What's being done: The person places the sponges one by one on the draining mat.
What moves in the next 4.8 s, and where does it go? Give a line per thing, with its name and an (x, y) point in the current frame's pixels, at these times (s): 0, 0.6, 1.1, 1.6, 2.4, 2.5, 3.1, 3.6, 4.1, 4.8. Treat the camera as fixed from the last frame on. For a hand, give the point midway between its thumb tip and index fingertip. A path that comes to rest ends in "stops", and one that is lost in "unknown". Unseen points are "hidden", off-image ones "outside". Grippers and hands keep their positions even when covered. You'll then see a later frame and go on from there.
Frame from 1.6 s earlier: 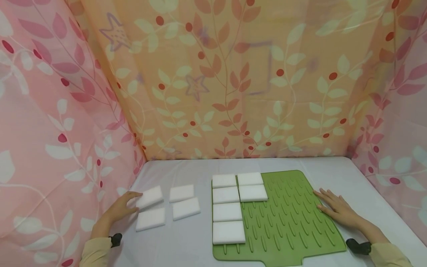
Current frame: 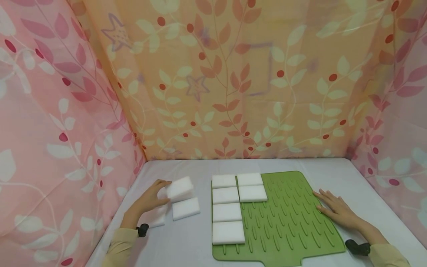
white rectangular sponge: (179, 188) (192, 186) (203, 188) (214, 191) (233, 196) (236, 196) (250, 202) (258, 207) stops
left hand: (169, 192) (182, 191) (193, 192) (204, 193) (223, 198) (226, 199) (240, 204) (248, 209) stops

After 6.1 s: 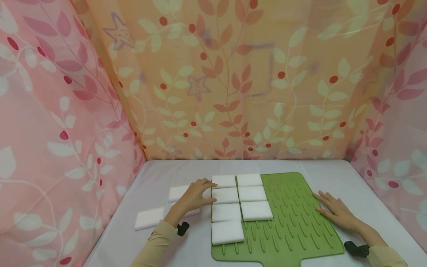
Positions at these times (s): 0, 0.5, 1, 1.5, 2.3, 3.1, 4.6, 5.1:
white rectangular sponge: (179, 193) (179, 193) (179, 193) (179, 193) (182, 193) (184, 187) (213, 192) (224, 197)
left hand: (216, 194) (195, 189) (180, 189) (173, 193) (172, 196) (174, 191) (204, 197) (215, 201)

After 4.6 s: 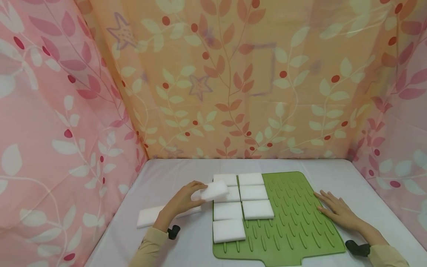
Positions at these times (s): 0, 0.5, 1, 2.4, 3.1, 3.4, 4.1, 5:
white rectangular sponge: (215, 191) (225, 195) (236, 203) (260, 224) (262, 224) (265, 227) (264, 229) (263, 230)
left hand: (205, 196) (217, 200) (227, 208) (251, 228) (253, 229) (256, 231) (255, 233) (236, 217)

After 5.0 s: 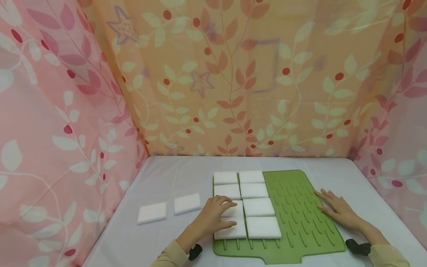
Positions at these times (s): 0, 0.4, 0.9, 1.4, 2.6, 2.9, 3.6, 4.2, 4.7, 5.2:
white rectangular sponge: (152, 213) (152, 213) (152, 213) (152, 213) (152, 213) (154, 211) (155, 202) (168, 193) (179, 192) (189, 190)
left hand: (237, 215) (221, 208) (204, 204) (183, 203) (152, 213) (150, 215) (149, 206) (162, 198) (173, 198) (184, 196)

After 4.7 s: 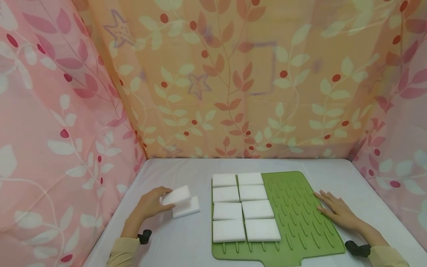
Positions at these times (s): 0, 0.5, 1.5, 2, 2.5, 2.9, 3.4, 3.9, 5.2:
white rectangular sponge: (176, 196) (187, 194) (207, 189) (219, 188) (233, 186) (243, 185) (255, 182) (266, 183) (283, 187)
left hand: (171, 201) (183, 198) (203, 193) (216, 190) (230, 189) (239, 187) (252, 185) (262, 184) (279, 188)

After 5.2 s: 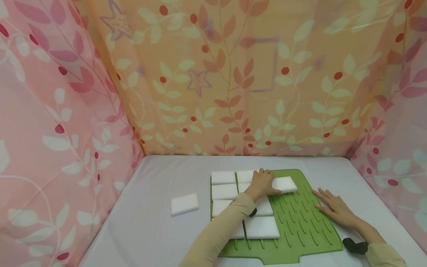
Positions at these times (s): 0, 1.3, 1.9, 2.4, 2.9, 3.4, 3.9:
left hand: (279, 187) (273, 184) (266, 183) (257, 183) (247, 184) (232, 187) (218, 191)

